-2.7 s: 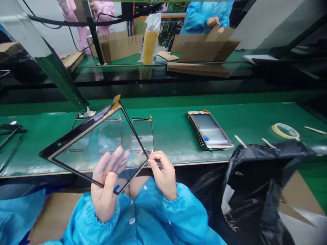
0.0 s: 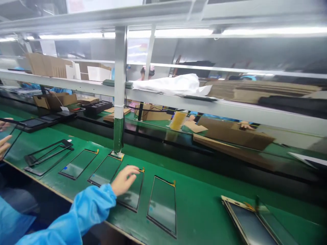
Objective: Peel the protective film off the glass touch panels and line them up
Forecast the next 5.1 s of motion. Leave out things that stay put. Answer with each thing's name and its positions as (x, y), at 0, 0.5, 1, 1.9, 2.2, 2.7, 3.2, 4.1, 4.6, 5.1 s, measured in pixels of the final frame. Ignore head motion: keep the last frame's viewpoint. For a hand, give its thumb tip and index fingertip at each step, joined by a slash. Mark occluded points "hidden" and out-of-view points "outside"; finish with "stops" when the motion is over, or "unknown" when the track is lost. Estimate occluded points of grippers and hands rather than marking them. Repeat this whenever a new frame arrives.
glass touch panel: (215, 209) (188, 195) (160, 230) outside outside (145, 183) (159, 185) (152, 187) (161, 212) (186, 208)
left hand: (136, 177)/(139, 175) (191, 212)/(174, 181) (142, 211)/(147, 204) (137, 232)/(138, 233) (139, 223)/(141, 229) (139, 180)/(139, 170) (149, 183)/(148, 170) (150, 204)/(151, 187) (147, 198)/(158, 200) (183, 208)/(174, 191)

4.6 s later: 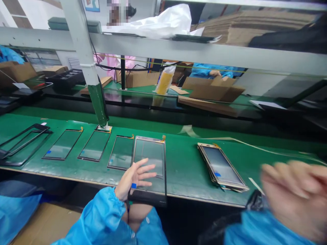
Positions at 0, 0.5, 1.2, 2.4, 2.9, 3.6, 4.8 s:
glass touch panel: (149, 170) (171, 160) (186, 162) stops
glass touch panel: (221, 165) (221, 165) (225, 160) (158, 191) (141, 197) (138, 206) (138, 150)
left hand: (136, 162)/(147, 160) (168, 160)/(160, 149) (177, 159)/(171, 148) (148, 185)/(154, 175) (140, 194)/(146, 186) (137, 202)/(146, 195) (132, 149)/(132, 140)

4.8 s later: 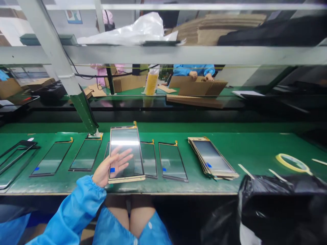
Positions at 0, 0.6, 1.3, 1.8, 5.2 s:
glass touch panel: (126, 154) (122, 154) (134, 172) (131, 158) (53, 156)
glass touch panel: (212, 157) (212, 157) (212, 157) (212, 157) (198, 150)
thin protective film strip: hidden (133, 182) (130, 178) (246, 153) hidden
left hand: (120, 154)/(121, 145) (119, 162)/(121, 150) (121, 164)/(132, 159) (126, 162)/(126, 151) unknown
right hand: (222, 200)/(222, 202) (146, 176)/(146, 184) (140, 165)/(142, 175) (210, 176)/(208, 177) (214, 140)/(216, 140)

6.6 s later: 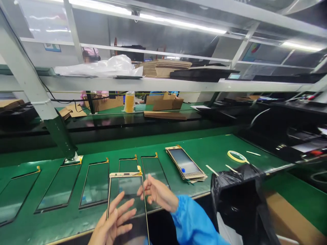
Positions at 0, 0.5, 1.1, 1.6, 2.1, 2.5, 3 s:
glass touch panel: (128, 211) (120, 231) outside (116, 221) (117, 183) (111, 184) (112, 181)
left hand: (116, 208)/(123, 192) (113, 214)/(123, 202) (116, 229)/(125, 219) (115, 198)/(122, 191) (111, 180)/(112, 168) (104, 185)/(107, 169) (109, 190)/(106, 173)
right hand: (146, 175)/(143, 192) (139, 181)/(142, 193) (129, 191)/(131, 195) (159, 197)/(152, 195) (221, 236)/(226, 242) (133, 208)/(129, 210) (134, 196)/(135, 201)

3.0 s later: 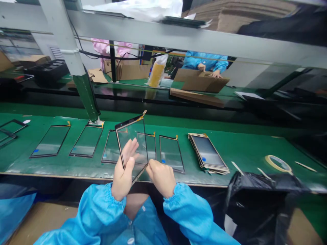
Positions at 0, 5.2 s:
glass touch panel: (132, 148) (33, 155)
left hand: (133, 155)/(130, 140) (30, 166)/(23, 179)
right hand: (150, 165)/(150, 169) (71, 204)/(72, 201)

